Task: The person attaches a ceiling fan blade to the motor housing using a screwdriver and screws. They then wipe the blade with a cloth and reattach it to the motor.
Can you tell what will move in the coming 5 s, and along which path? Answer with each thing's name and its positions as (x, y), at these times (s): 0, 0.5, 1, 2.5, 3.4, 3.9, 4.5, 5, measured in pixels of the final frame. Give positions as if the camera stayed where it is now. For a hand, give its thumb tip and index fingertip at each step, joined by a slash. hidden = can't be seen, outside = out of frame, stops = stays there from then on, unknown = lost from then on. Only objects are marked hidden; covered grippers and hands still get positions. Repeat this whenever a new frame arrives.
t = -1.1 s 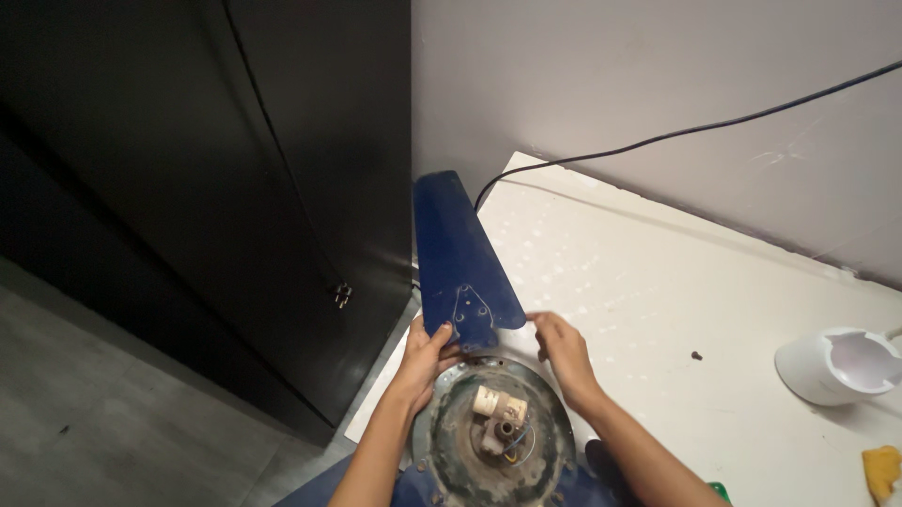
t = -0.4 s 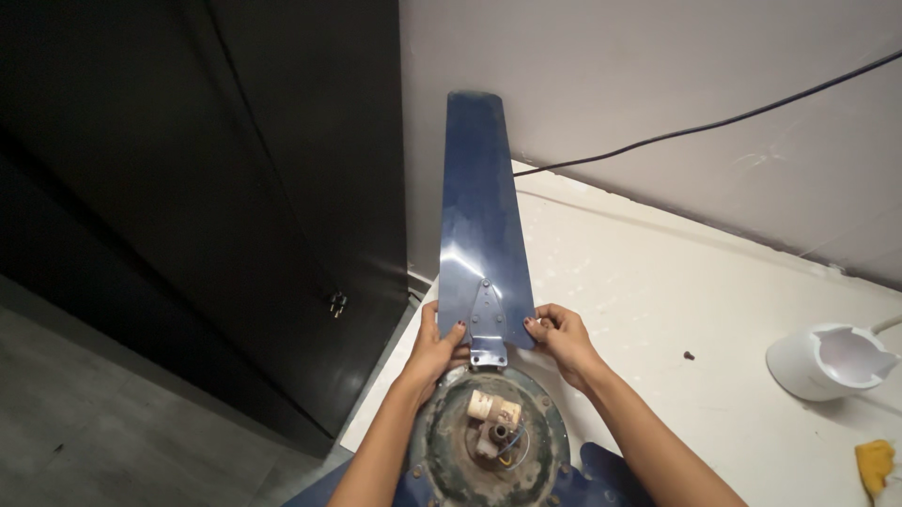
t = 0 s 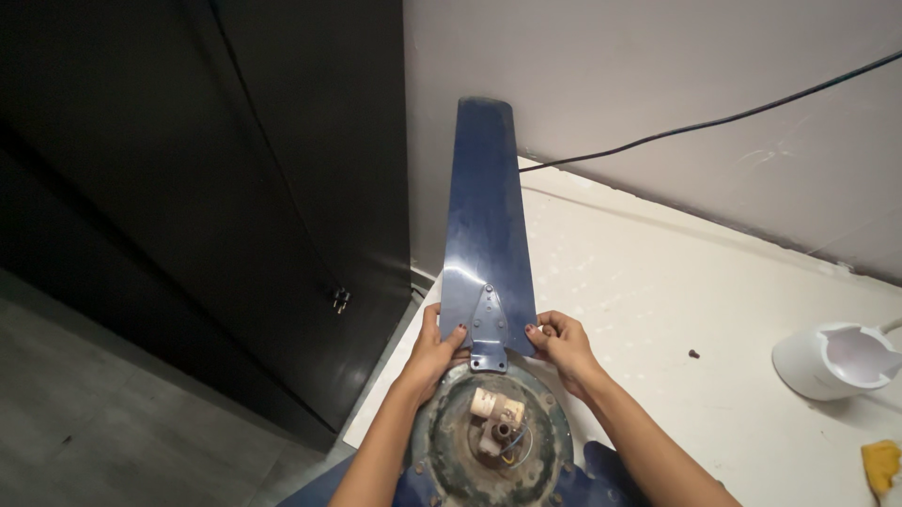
small metal screw: (547, 330) (546, 327) (546, 326) (545, 324) (546, 328) (554, 317) (502, 359) hidden
right hand: (527, 328)/(527, 329) (527, 325)/(526, 326) (526, 325)/(525, 325) (525, 324)/(525, 324) (525, 327)/(525, 327) (549, 320)/(543, 309) (517, 361)/(512, 337) (506, 355)/(502, 341)

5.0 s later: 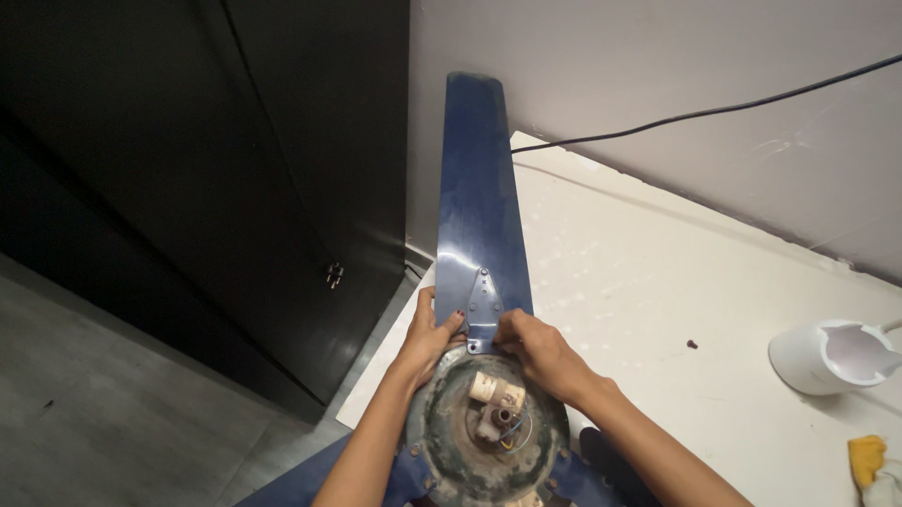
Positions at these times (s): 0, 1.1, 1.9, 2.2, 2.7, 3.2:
right hand: (507, 345)/(504, 330) (504, 354)/(502, 334) (533, 317)/(548, 299) (543, 307)/(554, 292) stops

